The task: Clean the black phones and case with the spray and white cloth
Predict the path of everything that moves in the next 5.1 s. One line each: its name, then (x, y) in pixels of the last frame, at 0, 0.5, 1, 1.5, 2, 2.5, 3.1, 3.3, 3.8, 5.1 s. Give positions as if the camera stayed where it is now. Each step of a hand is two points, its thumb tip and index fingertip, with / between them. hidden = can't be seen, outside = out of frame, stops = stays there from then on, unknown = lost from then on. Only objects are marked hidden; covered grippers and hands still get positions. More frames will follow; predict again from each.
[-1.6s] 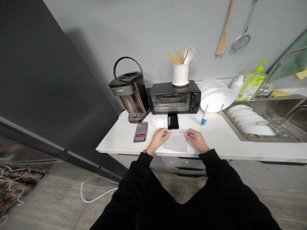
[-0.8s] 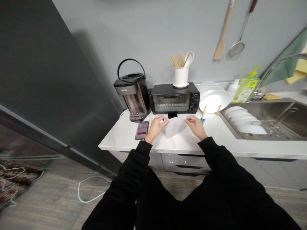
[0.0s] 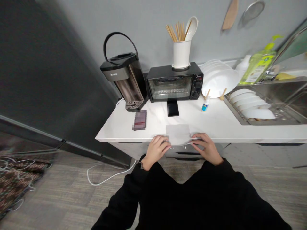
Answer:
white cloth: (178, 135) (179, 134) (183, 137) (181, 134) (176, 113) (174, 129) (175, 130) (174, 130) (175, 128) (175, 128)
left hand: (170, 147)/(170, 146) (168, 144)/(177, 136) (176, 127)/(176, 134) (173, 123)/(173, 131) (173, 113)/(174, 115) (170, 138)/(173, 130) (173, 136)/(171, 123) (173, 138)/(171, 122) (171, 137)/(169, 118) (168, 137)/(166, 117)
right hand: (193, 144)/(189, 143) (191, 143)/(190, 142) (192, 124)/(191, 126) (187, 121)/(188, 123) (185, 111)/(185, 111) (184, 131)/(182, 132) (178, 132)/(175, 123) (178, 134)/(176, 122) (179, 136)/(178, 116) (183, 137)/(180, 116)

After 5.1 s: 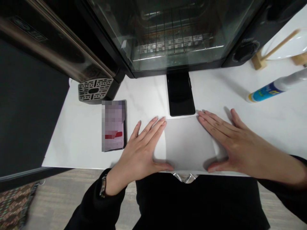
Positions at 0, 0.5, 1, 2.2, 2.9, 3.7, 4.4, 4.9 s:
small blue and white spray bottle: (273, 88) (273, 88) (268, 102) hidden hidden hidden hidden hidden
left hand: (175, 168)/(168, 123) (171, 164)/(168, 126) (170, 161)/(167, 132) (159, 136)/(154, 142) (161, 134)/(156, 137) (161, 135)/(156, 137) (168, 148)/(159, 150) (227, 225)/(196, 212)
right hand: (207, 169)/(201, 120) (244, 138)/(236, 128) (253, 111)/(249, 98) unknown

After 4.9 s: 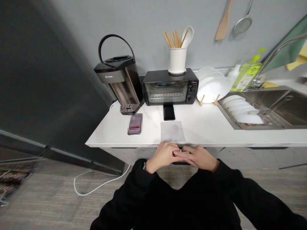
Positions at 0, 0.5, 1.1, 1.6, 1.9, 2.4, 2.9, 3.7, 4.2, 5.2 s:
small blue and white spray bottle: hidden (201, 122) (205, 110) stops
black smartphone: (169, 112) (169, 112) (169, 112) (169, 112) (169, 112) (170, 112) (166, 112) (174, 111) (175, 112) (174, 108)
left hand: (187, 159)/(173, 158) (175, 143)/(174, 149) (175, 139)/(177, 141) outside/(245, 228) unknown
right hand: (183, 159)/(173, 153) (196, 125)/(204, 111) (214, 115)/(217, 114) (222, 107)/(218, 115) (197, 106)/(199, 112) (184, 117)/(183, 116) (185, 116)/(185, 119) (180, 103)/(175, 107) (182, 102)/(176, 107) (181, 103)/(178, 107)

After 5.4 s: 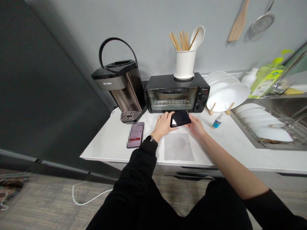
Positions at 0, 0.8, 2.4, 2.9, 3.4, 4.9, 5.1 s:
black smartphone: (180, 118) (181, 117) (166, 109) (165, 110) (171, 116) (177, 124) (177, 124)
translucent black phone case: hidden (183, 120) (180, 120) (190, 124) (195, 123) stops
left hand: (178, 127)/(174, 113) (179, 125)/(175, 113) (172, 118)/(164, 104) (166, 116)/(164, 104) (174, 122)/(169, 112) (177, 130)/(177, 119) (178, 130)/(178, 119)
right hand: (189, 114)/(185, 116) (190, 113)/(187, 114) (188, 115)/(191, 109) (196, 114)/(197, 110) (199, 113)/(199, 112) (196, 114)/(196, 116) (196, 114)/(196, 116)

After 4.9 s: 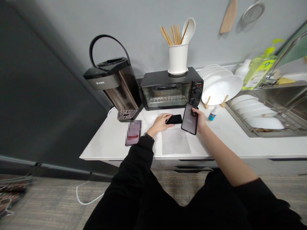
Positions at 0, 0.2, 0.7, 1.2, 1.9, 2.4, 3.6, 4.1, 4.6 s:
white cloth: (175, 141) (175, 141) (175, 141) (175, 141) (175, 141) (175, 141) (189, 138) (185, 132) (174, 139)
translucent black phone case: (190, 119) (190, 119) (190, 119) (190, 119) (190, 119) (189, 119) (169, 146) (174, 143) (184, 139)
left hand: (174, 125)/(174, 115) (174, 125)/(174, 115) (173, 125)/(175, 114) (171, 125)/(174, 113) (171, 125)/(174, 113) (173, 123)/(173, 111) (166, 156)/(162, 139) (174, 153)/(169, 132) (172, 151)/(168, 129)
right hand: (191, 108)/(191, 110) (191, 108)/(191, 111) (191, 108)/(192, 111) (192, 109)/(192, 110) (192, 108)/(191, 109) (192, 108)/(192, 110) (196, 134)/(195, 135) (182, 145)/(180, 138) (173, 149)/(165, 146)

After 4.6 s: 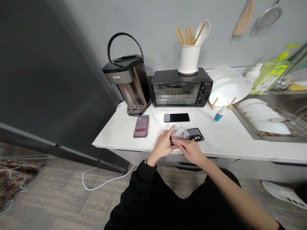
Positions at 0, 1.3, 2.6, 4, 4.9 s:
white cloth: (179, 134) (187, 139) (186, 134) (191, 136) (184, 133)
right hand: (178, 143)/(171, 140) (183, 150)/(183, 138) (181, 147)/(180, 139) (183, 146)/(184, 138) (182, 141)/(180, 135)

